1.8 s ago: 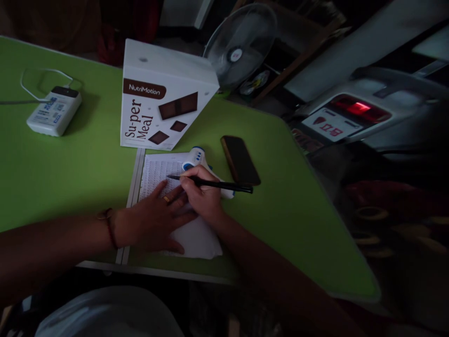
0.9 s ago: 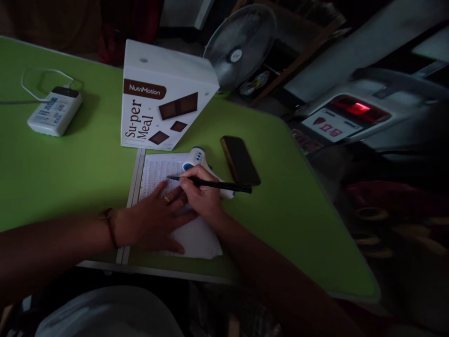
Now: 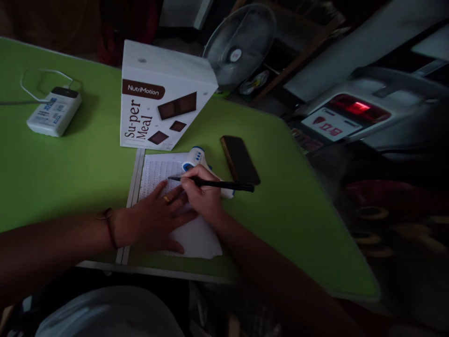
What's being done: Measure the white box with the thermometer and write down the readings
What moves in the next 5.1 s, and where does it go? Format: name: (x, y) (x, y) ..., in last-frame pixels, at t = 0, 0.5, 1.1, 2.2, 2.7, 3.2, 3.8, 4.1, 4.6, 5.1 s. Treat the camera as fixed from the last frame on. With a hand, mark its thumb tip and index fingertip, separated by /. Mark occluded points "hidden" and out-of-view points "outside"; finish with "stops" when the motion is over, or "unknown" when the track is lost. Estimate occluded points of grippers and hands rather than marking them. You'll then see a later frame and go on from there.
white NutriMotion Super Meal box: (161, 99) (161, 99) (161, 99) (161, 99) (160, 103) (158, 105) (184, 133) (187, 134) stops
white and blue infrared thermometer: (197, 160) (197, 160) (197, 160) (197, 160) (194, 165) (214, 148) (208, 173) (202, 173) stops
black pen: (211, 183) (213, 182) (211, 183) (189, 230) stops
left hand: (183, 251)/(195, 212) (182, 252)/(196, 212) (182, 251)/(195, 212) (189, 182)/(163, 191) unknown
right hand: (184, 179)/(184, 183) (185, 178)/(185, 182) (184, 179)/(184, 183) (184, 182)/(168, 173) (191, 175)/(203, 157) (201, 168)/(206, 155) (196, 188)/(189, 189) (189, 190)/(183, 180) (187, 191)/(182, 183) (186, 192)/(183, 187)

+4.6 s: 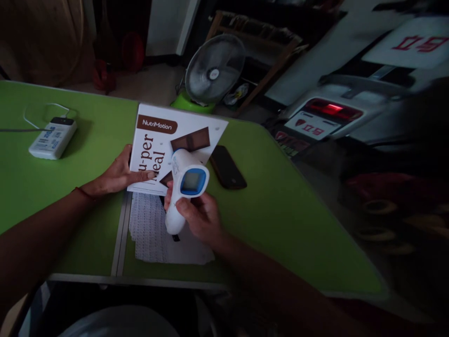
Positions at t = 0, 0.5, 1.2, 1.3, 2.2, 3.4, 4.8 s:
white NutriMotion Super Meal box: (171, 150) (171, 149) (171, 150) (170, 150) hidden (150, 125) (150, 125)
white and blue infrared thermometer: (184, 185) (182, 186) (182, 187) (182, 188) (183, 178) stops
black pen: (175, 237) (175, 237) (175, 237) (175, 237) (175, 237) (191, 198) (195, 197)
right hand: (171, 201)/(168, 194) (170, 202)/(170, 197) (170, 205)/(168, 193) (169, 205)/(169, 195) (177, 186)/(181, 178) (171, 185)/(163, 188) (168, 193)/(170, 197)

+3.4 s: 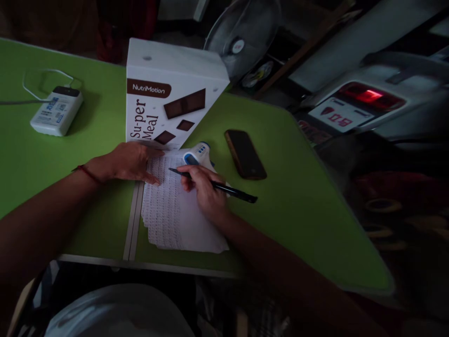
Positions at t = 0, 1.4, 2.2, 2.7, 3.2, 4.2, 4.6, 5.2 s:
right hand: (187, 169)/(177, 173) (182, 178)/(184, 182) (186, 178)/(187, 184) stops

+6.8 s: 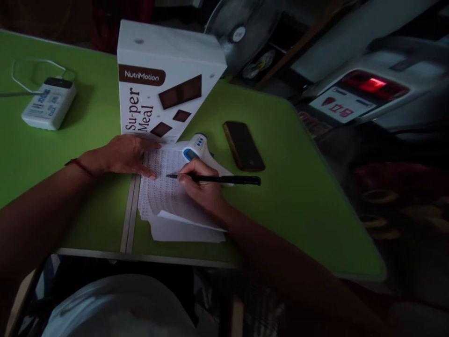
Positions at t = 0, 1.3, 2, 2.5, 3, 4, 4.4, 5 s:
white NutriMotion Super Meal box: (163, 85) (163, 85) (163, 85) (170, 89) (176, 93) (196, 122) stops
white and blue infrared thermometer: (201, 152) (201, 152) (201, 152) (198, 152) (204, 153) (234, 154) (230, 153) (225, 158)
black pen: (214, 178) (220, 176) (203, 193) (178, 195) stops
left hand: (156, 179)/(158, 147) (154, 179)/(158, 149) (164, 152)/(154, 140) unknown
right hand: (180, 176)/(183, 180) (186, 172)/(188, 179) (183, 173)/(176, 174) (196, 163)/(201, 141) unknown

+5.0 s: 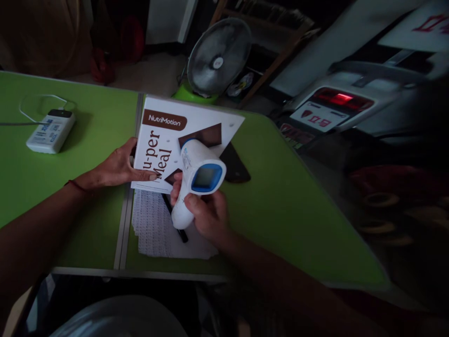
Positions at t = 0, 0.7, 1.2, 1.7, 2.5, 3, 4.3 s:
white NutriMotion Super Meal box: (180, 146) (148, 116) stops
white and blue infrared thermometer: (196, 178) (183, 172) stops
black pen: (176, 225) (176, 225) (168, 212) (175, 200) (193, 193) stops
left hand: (157, 182)/(151, 153) (136, 149)/(125, 123) (141, 144)/(127, 116) (152, 192)/(154, 173) (146, 186)/(154, 172) (149, 191)/(153, 173) unknown
right hand: (183, 194)/(177, 190) (175, 183)/(185, 181) (165, 196)/(167, 185) (173, 190)/(171, 174) (169, 189)/(167, 189) (166, 189)/(163, 190) (169, 189)/(167, 191)

